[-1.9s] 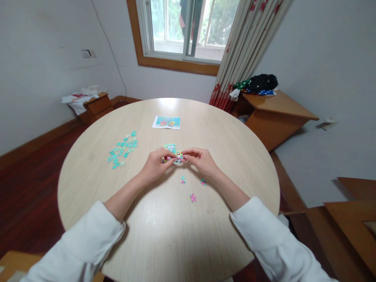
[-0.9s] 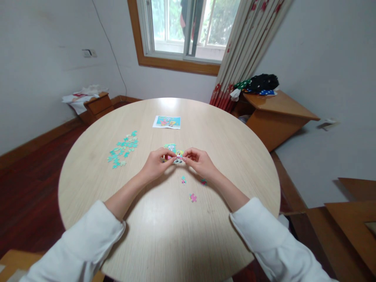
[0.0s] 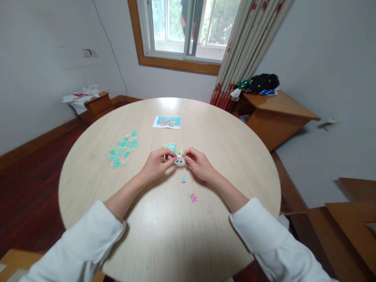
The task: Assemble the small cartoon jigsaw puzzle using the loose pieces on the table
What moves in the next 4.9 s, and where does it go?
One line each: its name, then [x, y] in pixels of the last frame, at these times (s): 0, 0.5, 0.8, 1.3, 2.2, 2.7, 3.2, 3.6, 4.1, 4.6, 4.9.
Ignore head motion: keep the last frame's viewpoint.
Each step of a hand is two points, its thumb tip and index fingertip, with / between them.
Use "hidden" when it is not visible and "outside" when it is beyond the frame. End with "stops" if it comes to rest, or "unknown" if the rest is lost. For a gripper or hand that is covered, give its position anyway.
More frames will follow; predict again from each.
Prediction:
pink and teal puzzle piece: [179, 158] [179, 158] [180, 160] [179, 159] [166, 148] [166, 151] stops
left hand: [175, 158]/[176, 160] [175, 158]/[177, 160] [178, 160]/[177, 161] [176, 159]/[177, 160] [166, 149]/[164, 150] [165, 151]/[164, 153] [166, 152]/[165, 155] [166, 153]/[165, 156] stops
right hand: [183, 158]/[183, 159] [181, 158]/[182, 158] [182, 159]/[183, 159] [184, 158]/[184, 159] [184, 158]/[180, 157] [179, 171]/[173, 163] [178, 173]/[172, 163] stops

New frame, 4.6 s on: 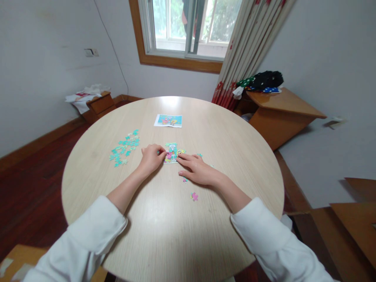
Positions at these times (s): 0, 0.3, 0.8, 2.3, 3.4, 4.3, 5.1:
pink and teal puzzle piece: [167, 152] [167, 152] [167, 152] [166, 151] [157, 151] stops
left hand: [166, 153]/[166, 156] [165, 153]/[166, 155] [166, 152]/[166, 155] [162, 152]/[169, 151] [158, 152]/[157, 150] stops
right hand: [179, 173]/[173, 161] [179, 173]/[173, 162] [179, 173]/[173, 162] [179, 173]/[174, 162] [180, 170]/[173, 161] [205, 148]/[201, 150] [202, 170]/[202, 164]

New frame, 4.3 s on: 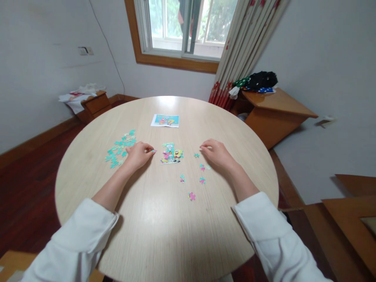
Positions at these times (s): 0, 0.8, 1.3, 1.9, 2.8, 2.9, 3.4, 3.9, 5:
pink and teal puzzle piece: [153, 151] [153, 152] [152, 152] [152, 151] [152, 144] [152, 144] [153, 147] [163, 154] [173, 159]
mostly teal puzzle piece: [182, 179] [182, 179] [182, 179] [182, 175] [185, 154] [185, 154] [185, 153] [184, 153] [179, 157]
left hand: [154, 151]/[154, 152] [153, 152]/[153, 152] [153, 152]/[153, 152] [153, 152]/[152, 152] [153, 142]/[154, 146] [152, 142]/[152, 147] [155, 142]/[152, 149] [165, 151]/[159, 150] [178, 161]/[172, 165]
right hand: [202, 147]/[198, 149] [199, 170]/[199, 164] [182, 184]/[182, 174] [180, 183]/[182, 177] [184, 151]/[185, 151] [184, 151]/[184, 151] [184, 152]/[185, 151] [184, 153]/[183, 151] [179, 156]/[179, 154]

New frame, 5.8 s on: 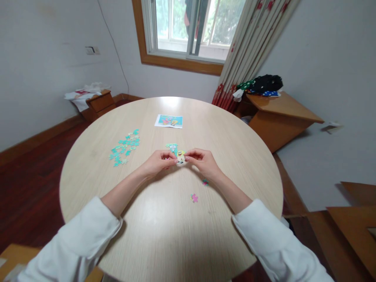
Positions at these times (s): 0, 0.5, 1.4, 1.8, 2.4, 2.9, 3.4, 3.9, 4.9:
pink and teal puzzle piece: [177, 161] [177, 161] [178, 163] [177, 165] [171, 154] [161, 148] [163, 153] [162, 155] [162, 156]
partly assembled cartoon jigsaw: [175, 154] [175, 154] [175, 154] [175, 154] [175, 154] [172, 157] [170, 162] stops
left hand: [181, 162]/[175, 164] [181, 162]/[175, 165] [183, 168]/[176, 173] [181, 165]/[175, 168] [173, 155]/[170, 153] [163, 148]/[159, 149] [163, 153]/[160, 154] [163, 155]/[160, 156] [162, 157]/[160, 159]
right hand: [183, 159]/[184, 158] [183, 159]/[184, 158] [182, 160]/[184, 162] [179, 163]/[181, 166] [181, 161]/[177, 162] [177, 174]/[170, 167] [175, 180]/[174, 180] stops

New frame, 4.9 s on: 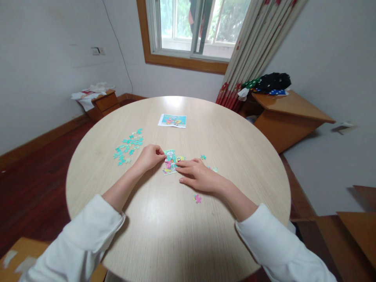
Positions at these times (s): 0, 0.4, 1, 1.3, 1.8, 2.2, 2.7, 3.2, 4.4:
pink and teal puzzle piece: [165, 156] [165, 156] [158, 149] [160, 149] [161, 148] [160, 145] hidden hidden [163, 148]
left hand: [166, 157]/[164, 158] [166, 157]/[163, 159] [157, 146]/[160, 140] [159, 150]/[163, 141] [161, 149]/[163, 140] [160, 147]/[161, 142] [159, 144]/[160, 145] [161, 145]/[163, 146] [165, 145]/[162, 150]
right hand: [180, 181]/[175, 178] [180, 180]/[175, 178] [180, 176]/[176, 175] [181, 174]/[178, 175] [194, 156]/[191, 160] [211, 151]/[209, 154] [208, 165]/[213, 165] [208, 168]/[212, 168] [206, 166]/[211, 167]

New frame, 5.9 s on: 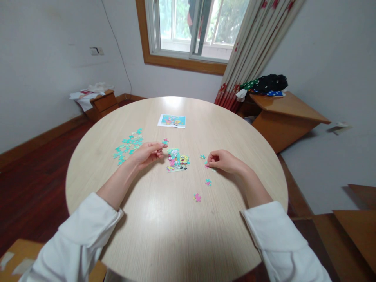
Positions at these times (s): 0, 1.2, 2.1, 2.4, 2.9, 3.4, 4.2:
pink and teal puzzle piece: [165, 142] [161, 139] [161, 138] [161, 140] [160, 136] stops
left hand: [167, 147]/[166, 148] [166, 144]/[158, 145] [164, 142]/[160, 146] [164, 141]/[160, 145] [161, 138]/[161, 142] [164, 139]/[162, 142] [163, 141]/[163, 142]

